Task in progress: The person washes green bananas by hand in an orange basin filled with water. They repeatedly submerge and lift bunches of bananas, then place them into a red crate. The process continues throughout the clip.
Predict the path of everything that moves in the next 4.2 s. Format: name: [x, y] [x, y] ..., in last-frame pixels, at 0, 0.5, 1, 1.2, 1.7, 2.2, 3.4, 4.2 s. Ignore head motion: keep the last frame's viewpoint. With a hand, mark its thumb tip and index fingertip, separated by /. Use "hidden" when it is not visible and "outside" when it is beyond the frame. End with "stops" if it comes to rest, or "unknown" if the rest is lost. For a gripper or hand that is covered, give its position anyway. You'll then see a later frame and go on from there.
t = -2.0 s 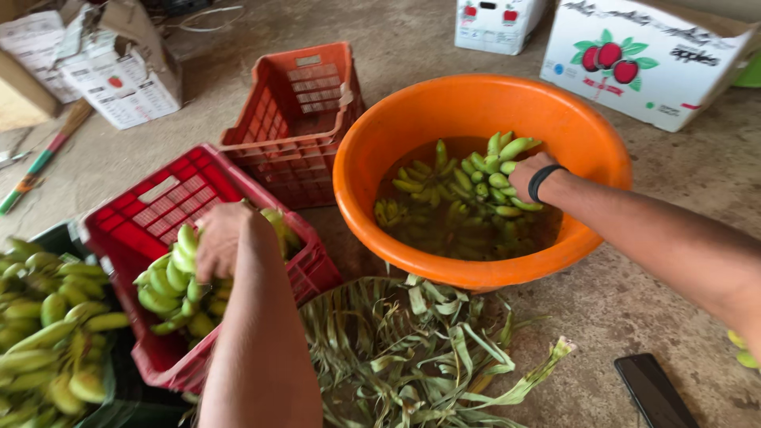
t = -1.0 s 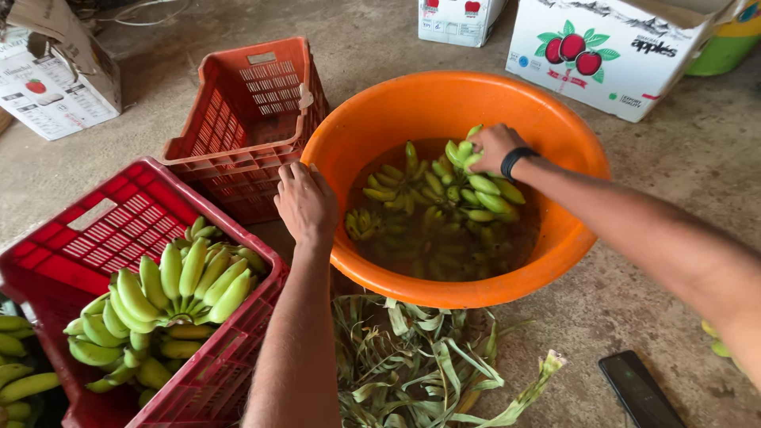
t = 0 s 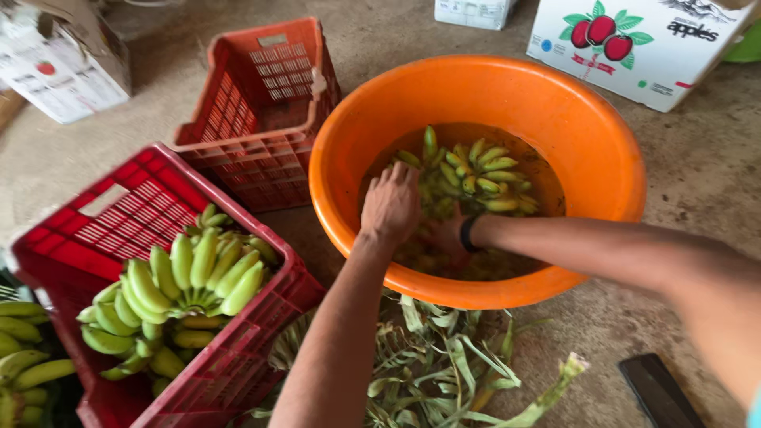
green banana bunch: hidden hidden hidden hidden [450, 235] [434, 247] [474, 223] [449, 179]
left hand: [412, 191]/[415, 170] [411, 188]/[414, 166] [403, 186]/[404, 168] [398, 184]/[392, 174] [384, 181]/[379, 177] [390, 171]/[388, 170] [450, 233]/[446, 187] [463, 206]/[420, 162]
right hand: [448, 273]/[417, 236] [416, 237]/[423, 222] [426, 258]/[428, 232] [438, 224]/[439, 208] [428, 215]/[426, 208] [425, 253]/[418, 232] [479, 214]/[479, 217] [466, 183]/[445, 166]

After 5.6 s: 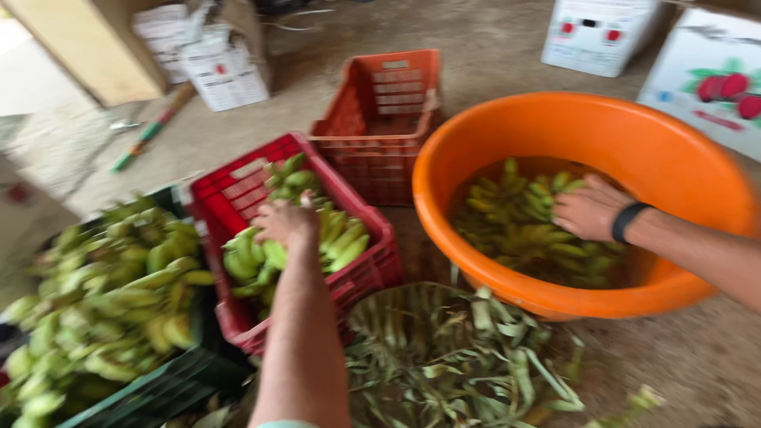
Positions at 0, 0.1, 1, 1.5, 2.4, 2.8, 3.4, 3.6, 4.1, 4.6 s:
splayed green banana bunch: hidden hidden hidden hidden [541, 191] [528, 190] [531, 190] [537, 175] [543, 198] [450, 134]
left hand: [307, 191]/[274, 208] [313, 191]/[284, 212] [259, 161]/[254, 175] [487, 150]/[481, 137] [535, 220]/[531, 218] [524, 187]/[510, 176] [520, 221]/[508, 222] [515, 222]/[504, 220] [583, 212]/[524, 178] [474, 132]/[434, 134]
right hand: [559, 224]/[559, 216] [572, 217]/[576, 211] [590, 197]/[595, 191] [549, 221]/[524, 195] [541, 219]/[543, 192] [527, 206]/[544, 197] [556, 195]/[551, 192] [563, 176]/[560, 165] [547, 161]/[546, 158] [505, 126]/[512, 116]

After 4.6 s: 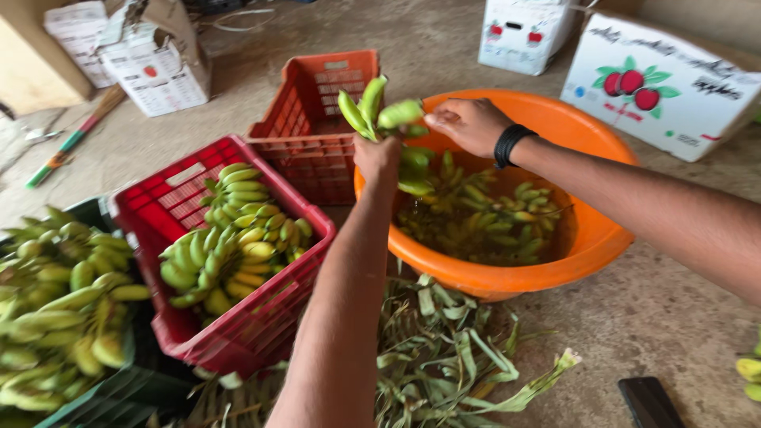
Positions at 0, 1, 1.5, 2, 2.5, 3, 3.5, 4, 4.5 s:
splayed green banana bunch: [386, 131] [162, 195] [174, 223] stops
compact green banana bunch: hidden hidden hidden [494, 195] [475, 202] [508, 201] [472, 157] [419, 176] [245, 155]
left hand: [404, 128]/[369, 131] [160, 198]/[182, 210] [252, 167]/[258, 179] [449, 158]/[442, 160] [455, 201]/[452, 188] [454, 177]/[440, 183] [436, 128]/[456, 145] [400, 149]/[400, 157] [199, 150]/[215, 155]
right hand: [428, 121]/[436, 111] [305, 230]/[297, 214] [374, 197]/[368, 189] [516, 217]/[512, 203] [482, 219]/[483, 205] [511, 182]/[505, 186] [484, 138]/[474, 144] [464, 193]/[476, 190] [485, 224]/[491, 215]

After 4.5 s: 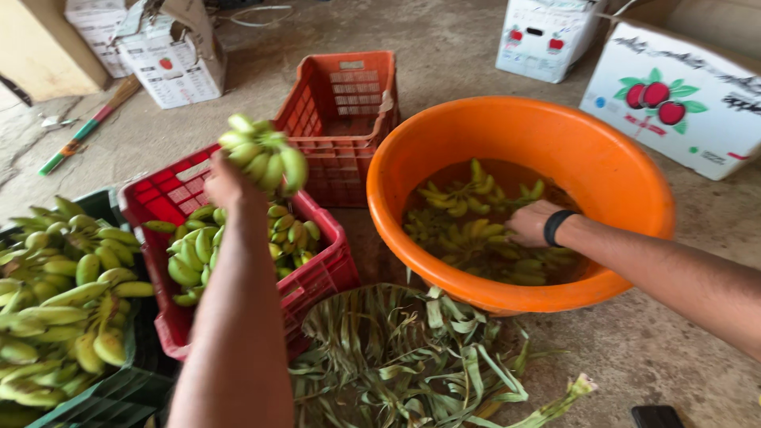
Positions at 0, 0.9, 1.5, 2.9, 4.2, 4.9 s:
compact green banana bunch: [264, 156] [213, 214] stops
green banana bunch with brown stem: [473, 240] [473, 240] [476, 259] [498, 213] [522, 129] [491, 134]
left hand: [218, 149]/[234, 155] [423, 156]/[422, 145] [461, 260]/[450, 244] [464, 222]/[459, 209] [463, 220]/[459, 217] [483, 219]/[471, 222]
right hand: [510, 240]/[516, 230] [500, 236]/[499, 224] [471, 252]/[465, 240] [518, 215]/[511, 215] [545, 121]/[548, 105] [518, 133]/[515, 115]

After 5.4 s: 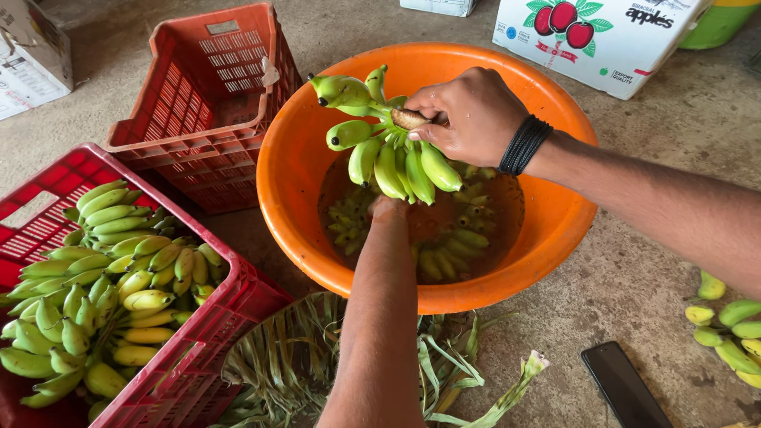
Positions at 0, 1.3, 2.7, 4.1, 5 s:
green banana bunch with brown stem: [383, 134] [320, 144] [159, 305] stops
loose yellow-green banana bunch: [387, 165] [387, 165] [387, 165] [420, 198] [404, 224]
left hand: [416, 172]/[399, 183] [307, 129]/[306, 121] [368, 194]/[353, 180] [401, 177]/[379, 171] [392, 194]/[369, 170]
right hand: [412, 131]/[406, 112] [358, 158]/[359, 154] [467, 188]/[469, 176] [419, 187]/[400, 174] [436, 202]/[424, 180]

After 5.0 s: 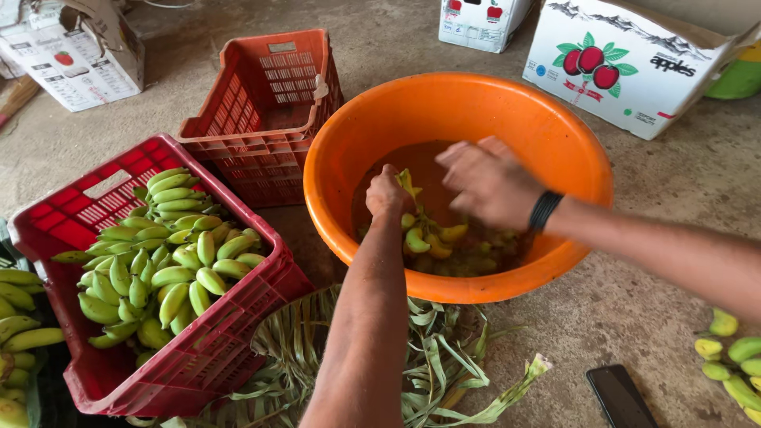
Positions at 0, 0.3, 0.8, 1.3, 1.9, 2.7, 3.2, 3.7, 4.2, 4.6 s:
loose yellow-green banana bunch: [423, 224] [415, 217] [423, 224] [437, 234] [471, 190] [470, 177] [326, 141] [89, 216] [73, 225] [73, 225]
left hand: [414, 199]/[396, 176] [409, 207]/[389, 170] [402, 201]/[389, 184] [405, 181]/[407, 173] [409, 176]/[410, 158] [447, 193]/[442, 151] [330, 156]/[321, 147] [104, 222]/[114, 239] [321, 164]/[320, 159] [415, 231]/[413, 226]
right hand: [454, 202]/[445, 183] [524, 156]/[525, 159] [419, 220]/[417, 196] [447, 238]/[446, 230] [488, 196]/[488, 184] [482, 175]/[490, 174] [371, 146]/[361, 133] [458, 233]/[450, 216] [431, 241]/[438, 235] [441, 254]/[440, 247]

